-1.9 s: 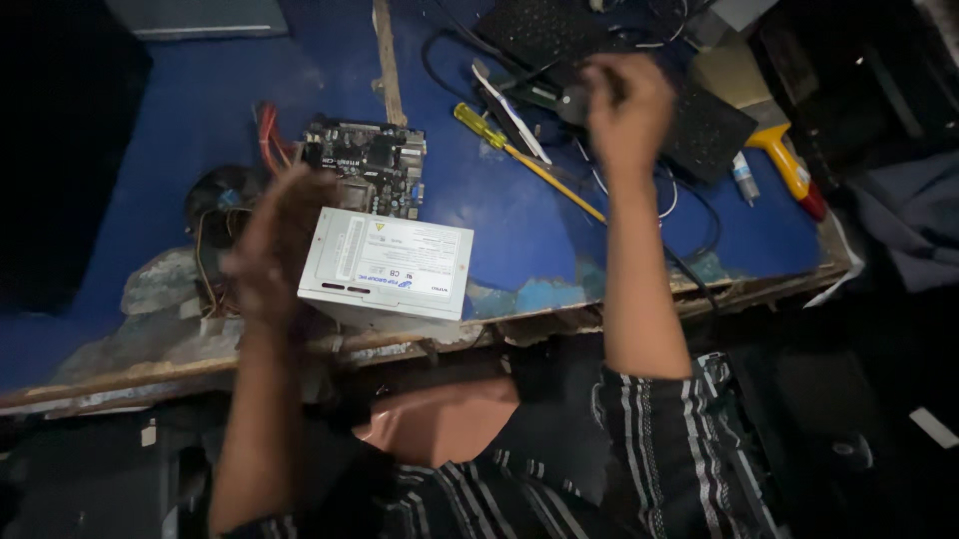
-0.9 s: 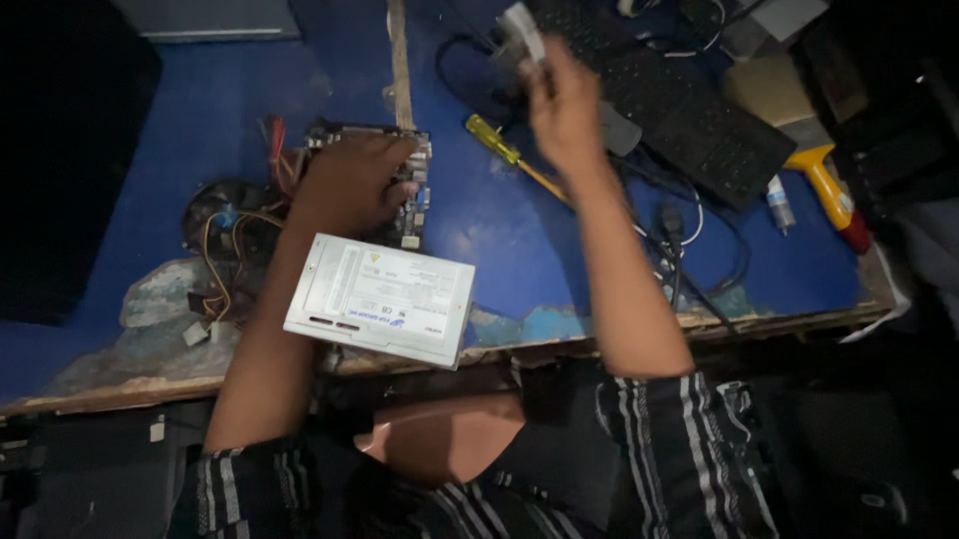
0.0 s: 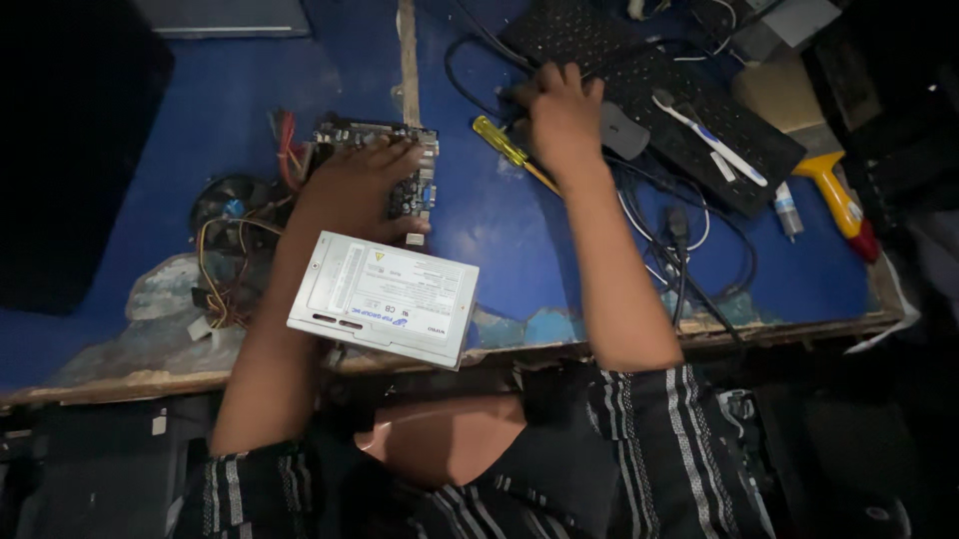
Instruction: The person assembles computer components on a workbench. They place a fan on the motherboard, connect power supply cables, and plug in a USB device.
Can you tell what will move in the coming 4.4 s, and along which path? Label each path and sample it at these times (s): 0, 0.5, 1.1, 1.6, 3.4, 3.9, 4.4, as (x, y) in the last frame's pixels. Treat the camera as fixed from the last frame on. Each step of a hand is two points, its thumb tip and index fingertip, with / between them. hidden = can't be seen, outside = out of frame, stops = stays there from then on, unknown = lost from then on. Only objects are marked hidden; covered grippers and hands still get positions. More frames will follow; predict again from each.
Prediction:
right hand: (519, 122)/(510, 95) (514, 112)/(500, 104) (451, 170)/(452, 142) (452, 168)/(451, 146) (451, 167)/(456, 144) (453, 163)/(451, 143) (451, 163)/(446, 144)

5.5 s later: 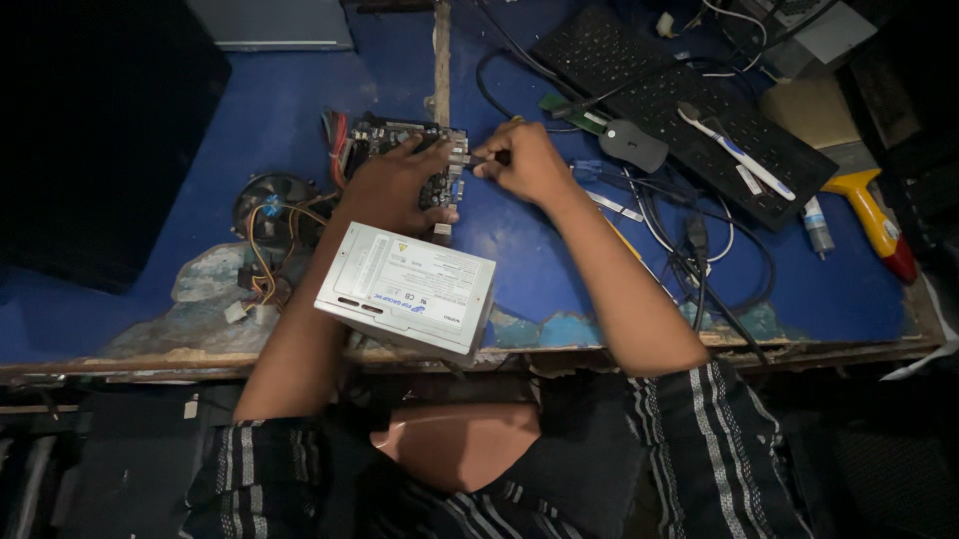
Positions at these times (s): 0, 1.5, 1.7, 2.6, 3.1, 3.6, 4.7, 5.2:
VGA cable with blue plug: (587, 171) hidden hidden (764, 286) (603, 173) (583, 27) (488, 186) (486, 182)
black computer mouse: (634, 145) hidden (581, 63) (606, 150) stops
left hand: (455, 227)/(448, 145) (464, 223)/(461, 137) (468, 220)/(458, 133) (282, 219)/(365, 160) (359, 141)/(416, 150) (456, 208)/(449, 159) (460, 257)/(449, 180) (462, 256)/(451, 179)
right hand: (478, 173)/(476, 154) (595, 112)/(591, 94) (604, 79)/(594, 54) (769, 287)/(769, 272) (631, 179)/(626, 158) (595, 73)/(589, 58) (520, 193)/(516, 185) (519, 186)/(513, 180)

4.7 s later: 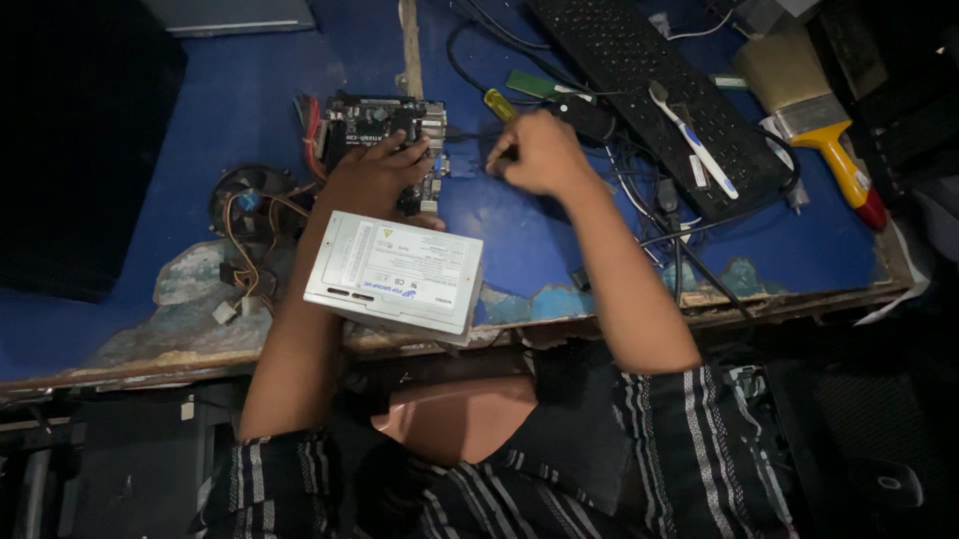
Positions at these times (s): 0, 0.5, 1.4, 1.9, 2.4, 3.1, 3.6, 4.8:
silver power supply unit: (396, 275) (396, 275) (396, 275) (396, 275) (396, 275) (449, 265) (409, 258) (451, 264)
black power cord: (583, 279) (583, 279) (583, 279) (587, 278) (591, 277) (576, 257) (556, 303) (559, 303)
left hand: (444, 239)/(426, 161) (445, 238)/(427, 160) (445, 235)/(431, 166) (445, 220)/(432, 164) (283, 170)/(365, 117) (428, 314)/(375, 213) (336, 290)/(363, 233) (417, 304)/(385, 203)
right hand: (499, 170)/(494, 161) (497, 162)/(491, 156) (496, 166)/(487, 162) (495, 161)/(485, 157) (589, 262)/(577, 231) (571, 259)/(581, 238) (548, 305)/(554, 284) (544, 303)/(550, 277)

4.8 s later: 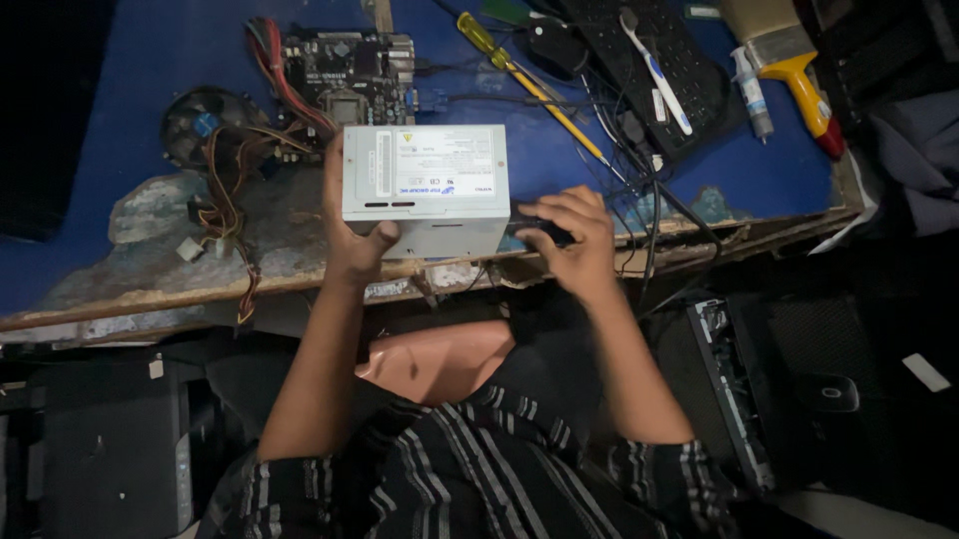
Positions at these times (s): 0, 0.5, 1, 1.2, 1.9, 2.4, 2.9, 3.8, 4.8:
black power cord: (536, 226) (537, 230) (537, 230) (532, 231) (543, 200) stops
metal tweezers: hidden hidden hidden hidden hidden hidden hidden (549, 21) (532, 79)
left hand: (394, 227)/(355, 128) (395, 228)/(354, 128) (405, 227)/(367, 123) (406, 226)/(368, 123) (413, 219)/(359, 117) (71, 6)/(82, 1) (92, 33)/(113, 50) (65, 28)/(98, 51) (457, 75)/(463, 74)
right hand: (521, 234)/(526, 206) (513, 236)/(520, 214) (517, 231)/(524, 217) (517, 231)/(523, 216) (538, 68)/(544, 59) outside (497, 66)/(499, 34) outside (521, 24)/(536, 28)

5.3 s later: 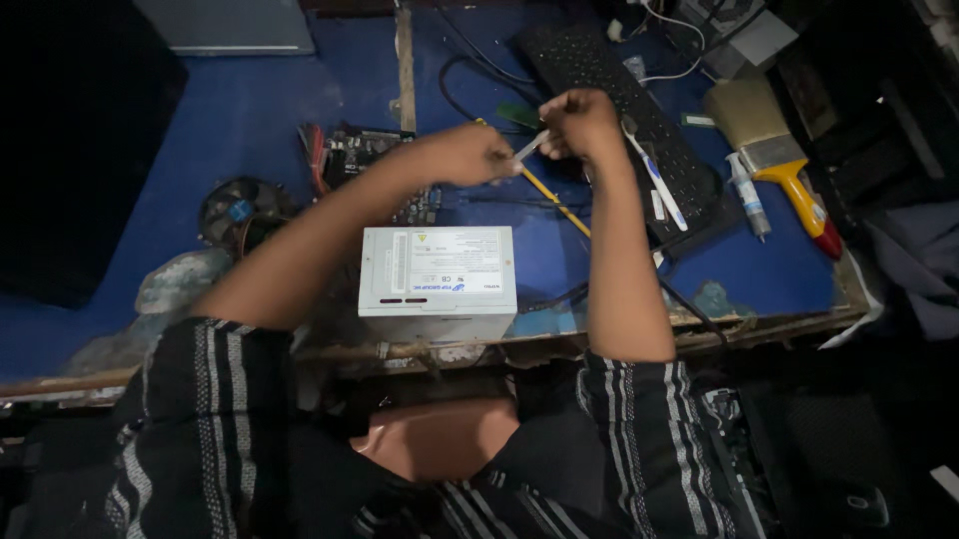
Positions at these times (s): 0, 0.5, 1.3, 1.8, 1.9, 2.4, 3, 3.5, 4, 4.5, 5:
metal tweezers: (529, 148) (462, 112) (316, 108) (313, 106) (311, 107) (311, 113) (296, 116) (295, 109) (113, 167) (131, 158) (157, 146)
left hand: (523, 171)/(510, 178) (437, 136)/(441, 115) (330, 121)/(333, 114) (324, 123)/(332, 116) (321, 122)/(328, 116) (322, 126)/(332, 117) (312, 127)/(324, 118) (313, 116)/(321, 102) (145, 147)/(143, 143) (164, 161)/(153, 163) (177, 164)/(159, 169)
right hand: (542, 108)/(540, 111) (512, 174)/(523, 155) (506, 178)/(522, 151) (505, 179)/(521, 151) (505, 180)/(522, 152) (505, 180)/(522, 152) (506, 182)/(521, 151) (509, 181)/(524, 150) (509, 158)/(533, 129) (512, 131)/(533, 132) (533, 120)/(553, 127)

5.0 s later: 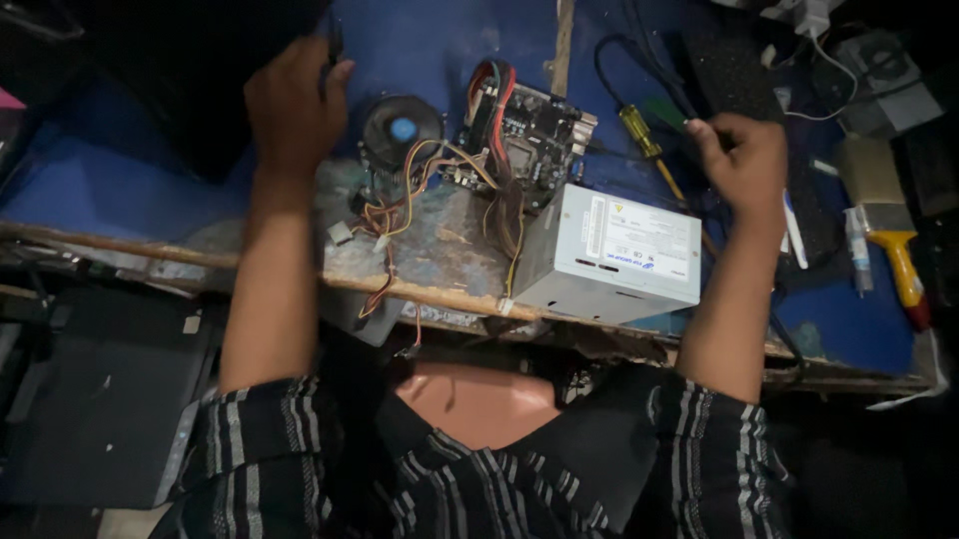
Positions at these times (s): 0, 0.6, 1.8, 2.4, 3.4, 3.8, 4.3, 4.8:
metal tweezers: (334, 39) (334, 38) (315, 35) (309, 25) hidden hidden (289, 29) (287, 31)
left hand: (346, 64)/(326, 63) (344, 63)/(326, 65) (333, 43)/(314, 30) (329, 52)/(310, 56) (307, 72)/(294, 78) unknown
right hand: (694, 124)/(706, 137) (678, 125)/(696, 137) outside/(462, 533) (902, 323)/(703, 274) (655, 151)/(674, 140) (637, 170)/(657, 152) (640, 166)/(660, 148) (638, 166)/(660, 144)

